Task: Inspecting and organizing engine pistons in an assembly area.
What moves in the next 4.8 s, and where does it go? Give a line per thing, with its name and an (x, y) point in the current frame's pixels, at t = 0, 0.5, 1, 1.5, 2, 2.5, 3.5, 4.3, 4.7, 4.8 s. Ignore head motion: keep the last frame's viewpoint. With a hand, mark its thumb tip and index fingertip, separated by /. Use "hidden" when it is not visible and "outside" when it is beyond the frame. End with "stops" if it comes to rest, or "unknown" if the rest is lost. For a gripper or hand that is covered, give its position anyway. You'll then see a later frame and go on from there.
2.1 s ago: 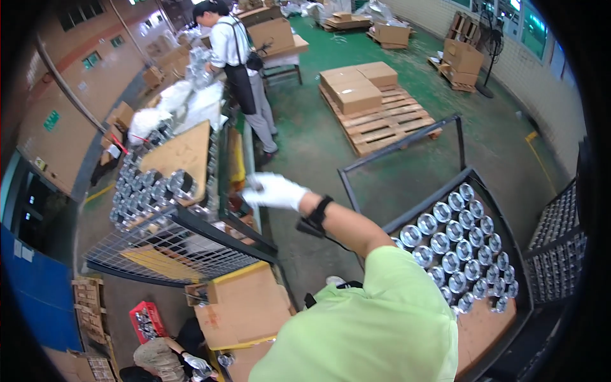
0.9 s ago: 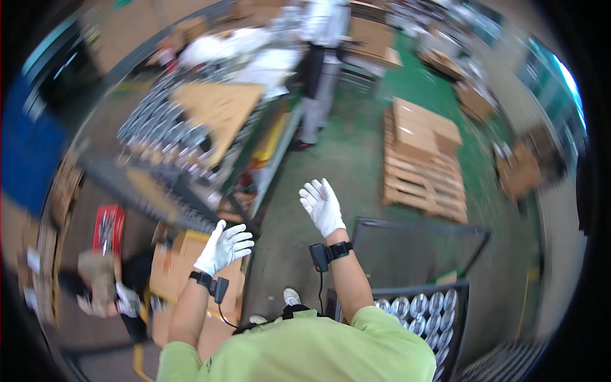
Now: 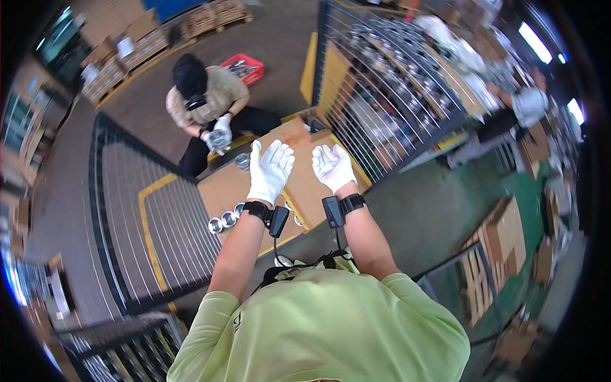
small cardboard box of tools: (313, 121) (313, 121) (313, 121) (313, 121) (313, 121) (313, 121) (313, 121) (314, 124) (284, 186) (274, 211)
left hand: (256, 143)/(279, 143) (326, 122)/(347, 129) (385, 136)/(389, 141) (406, 149)/(413, 156) (362, 175)/(365, 180) (247, 219)/(244, 218) (270, 272)/(270, 274) (268, 261)/(269, 263) (271, 251)/(273, 251) (271, 252)/(273, 252)
right hand: (337, 146)/(326, 147) (400, 162)/(390, 155) (422, 167)/(415, 160) (429, 182)/(424, 175) (404, 183)/(401, 182) (387, 246)/(388, 244) (325, 254)/(328, 253) (323, 136)/(322, 141) (303, 198)/(309, 205) (292, 218)/(299, 223)

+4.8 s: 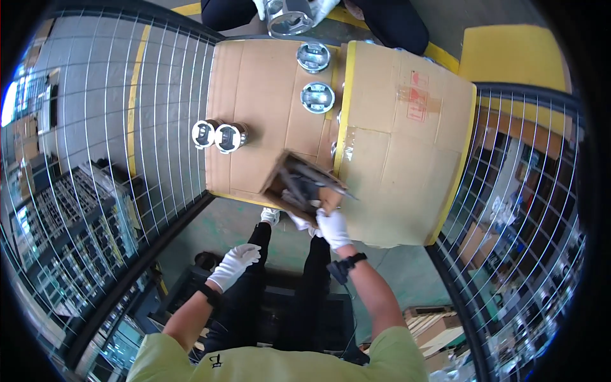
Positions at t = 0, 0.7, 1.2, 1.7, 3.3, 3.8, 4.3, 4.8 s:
small cardboard box of tools: (304, 188) (263, 175) (263, 175) (263, 175) hidden hidden hidden hidden
flattened cardboard sheet with red print: (401, 145) (401, 145) (397, 148) (421, 197) outside (295, 375) (295, 367) (298, 370)
yellow divider board: (401, 145) (401, 145) (397, 148) (418, 194) (292, 381) (293, 367) (294, 359) (298, 362)
left hand: (255, 252)/(259, 248) (308, 213)/(308, 210) (326, 177)/(316, 179) (290, 202)/(294, 201) (337, 378)/(344, 371) (334, 370)/(341, 363) (336, 361)/(340, 356) (333, 358)/(344, 352)
right hand: (321, 207)/(323, 217) (414, 194)/(423, 194) (438, 176)/(450, 185) (456, 238)/(460, 245) (249, 371)/(246, 363) (252, 361)/(245, 353) (256, 350)/(246, 345) (260, 346)/(251, 340)

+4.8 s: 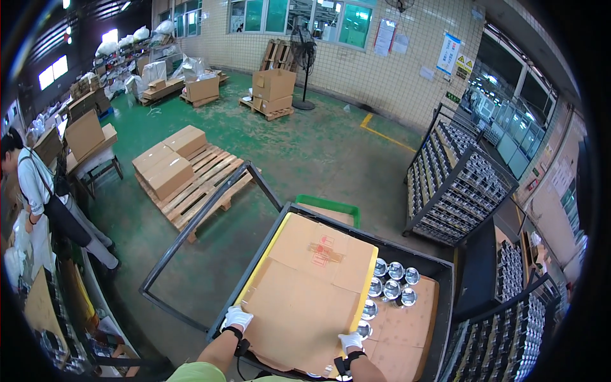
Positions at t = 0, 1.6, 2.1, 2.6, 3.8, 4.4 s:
flattened cardboard sheet with red print: (305, 291) (307, 296) (298, 300) (295, 299) (310, 298) (305, 304)
yellow divider board: (305, 291) (356, 306) (304, 299) stops
left hand: (252, 315)/(240, 308) (254, 330)/(258, 326) (227, 330)/(227, 324) (226, 328)/(224, 329) (224, 336)/(224, 321) outside
right hand: (339, 336)/(348, 336) (334, 331)/(331, 333) (346, 345)/(353, 342) (343, 351)/(350, 351) (334, 351)/(340, 347) (340, 338)/(339, 337)

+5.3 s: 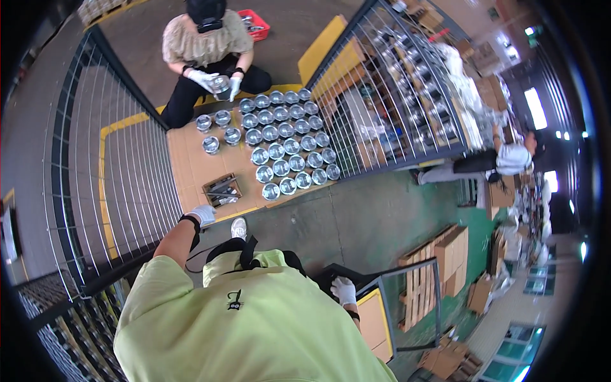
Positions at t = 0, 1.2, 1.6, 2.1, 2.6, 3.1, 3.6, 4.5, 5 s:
small cardboard box of tools: (222, 191) (223, 192) (206, 195) (192, 195) stops
silver engine piston: (271, 192) (271, 192) (271, 192) (271, 192) (270, 193) (268, 195) (251, 212) (246, 227) (244, 225)
left hand: (211, 219)/(214, 213) (202, 222)/(203, 215) (220, 228)/(217, 221) (247, 218)/(243, 211) (253, 220)/(249, 213) (248, 220)/(245, 215) (245, 224)/(240, 217) (241, 228)/(241, 216) (241, 227)/(226, 223)
right hand: (329, 284)/(328, 283) (238, 196)/(247, 198) (221, 183)/(221, 180) (271, 177)/(270, 176) (266, 196)/(267, 193) (261, 191)/(261, 193) (246, 196)/(241, 202) (240, 210)/(238, 213) (241, 208)/(234, 208)

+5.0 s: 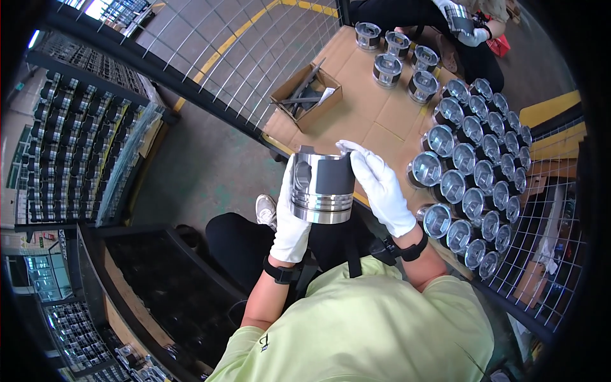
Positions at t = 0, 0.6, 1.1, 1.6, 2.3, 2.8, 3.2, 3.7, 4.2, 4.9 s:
silver engine piston: (323, 186) (335, 185) (318, 177) (306, 190) (350, 148) stops
silver engine piston: (425, 169) (425, 169) (425, 169) (425, 169) (425, 169) (423, 168) (371, 169) (330, 154) (349, 141) (308, 168)
left hand: (317, 191)/(300, 159) (317, 192)/(318, 172) (291, 178)/(287, 158) (269, 176)/(279, 156) (288, 171)/(290, 157) (304, 176)/(308, 165) (329, 195)/(332, 173) (319, 193)/(311, 157) (336, 188)/(292, 144) (298, 170)/(338, 163)
right hand: (355, 159)/(343, 149) (349, 141)/(323, 138) (355, 145)/(332, 125) (303, 237)/(321, 144) (336, 158)/(353, 130) (411, 156)/(414, 162) (407, 135)/(389, 137) (361, 120)/(340, 125) (380, 119)/(358, 119) (336, 134)/(326, 141)

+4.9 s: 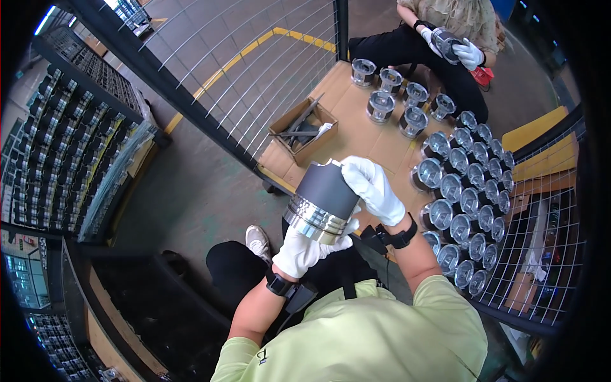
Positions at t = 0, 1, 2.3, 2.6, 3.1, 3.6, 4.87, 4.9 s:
silver engine piston: (323, 202) (308, 197) (315, 198) (314, 200) (284, 217) (334, 219) (343, 185) (343, 185)
left hand: (305, 203)/(342, 197) (299, 197)/(282, 169) (306, 202)/(289, 181) (283, 198)/(294, 185) (281, 203)/(301, 182) (295, 197)/(319, 187) (276, 190)/(299, 194) (277, 191)/(299, 194)
right hand: (346, 170)/(334, 176) (343, 167)/(324, 166) (358, 162)/(327, 163) (337, 183)/(331, 162) (322, 221)/(323, 173) (354, 229)/(342, 222) (417, 163)/(419, 168) (418, 161)/(417, 166)

